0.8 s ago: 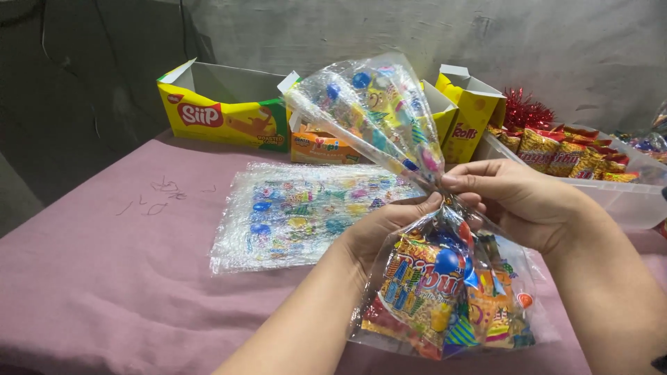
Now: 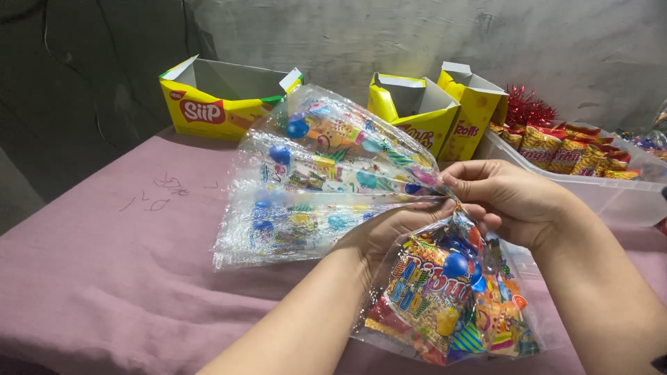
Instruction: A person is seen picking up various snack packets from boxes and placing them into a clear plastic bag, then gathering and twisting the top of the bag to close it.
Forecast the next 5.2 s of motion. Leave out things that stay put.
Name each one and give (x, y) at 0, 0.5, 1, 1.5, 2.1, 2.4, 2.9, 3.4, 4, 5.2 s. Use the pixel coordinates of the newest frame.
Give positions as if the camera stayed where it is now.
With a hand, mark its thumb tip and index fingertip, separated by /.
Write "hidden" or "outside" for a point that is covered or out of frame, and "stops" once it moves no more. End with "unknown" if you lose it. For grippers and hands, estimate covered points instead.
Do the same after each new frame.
clear party bag filled with snacks: (443, 250) (444, 247) (451, 258) (454, 251) (477, 276) (459, 266) (449, 278) (456, 282) (459, 291) (429, 201)
left hand: (457, 206)/(485, 216) (446, 196)/(449, 215) (459, 214)/(454, 235) (457, 206)/(454, 230) (482, 229)/(482, 255) (468, 220)/(471, 245) (452, 225)/(455, 248) (456, 243)/(457, 267) (456, 252)/(457, 277) (424, 146)/(429, 168)
right hand: (445, 183)/(439, 184) (452, 174)/(443, 179) (492, 119)/(478, 115) (527, 111)/(554, 101) (502, 128)/(519, 118) (539, 114)/(557, 110) (504, 141)/(504, 142) (471, 127)/(485, 124) (448, 172)/(455, 138) (456, 150)/(430, 161)

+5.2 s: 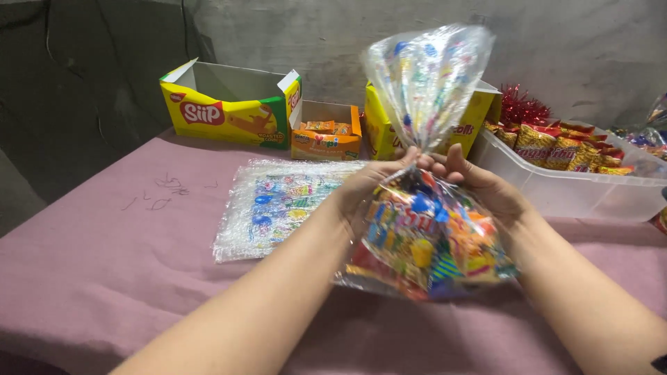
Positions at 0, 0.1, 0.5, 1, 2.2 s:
clear party bag filled with snacks: (423, 198) (415, 195) (420, 204) (417, 217) (424, 204)
empty balloon-print plastic bag: (313, 200) (313, 200) (313, 200) (313, 200) (306, 188)
left hand: (418, 144)/(423, 165) (404, 146)/(409, 163) (411, 165)/(422, 179) (416, 177)/(423, 186) (395, 173)/(397, 186)
right hand: (449, 148)/(423, 158) (436, 155)/(416, 161) (422, 171)/(412, 172) (421, 179)/(407, 179) (421, 178)/(409, 165)

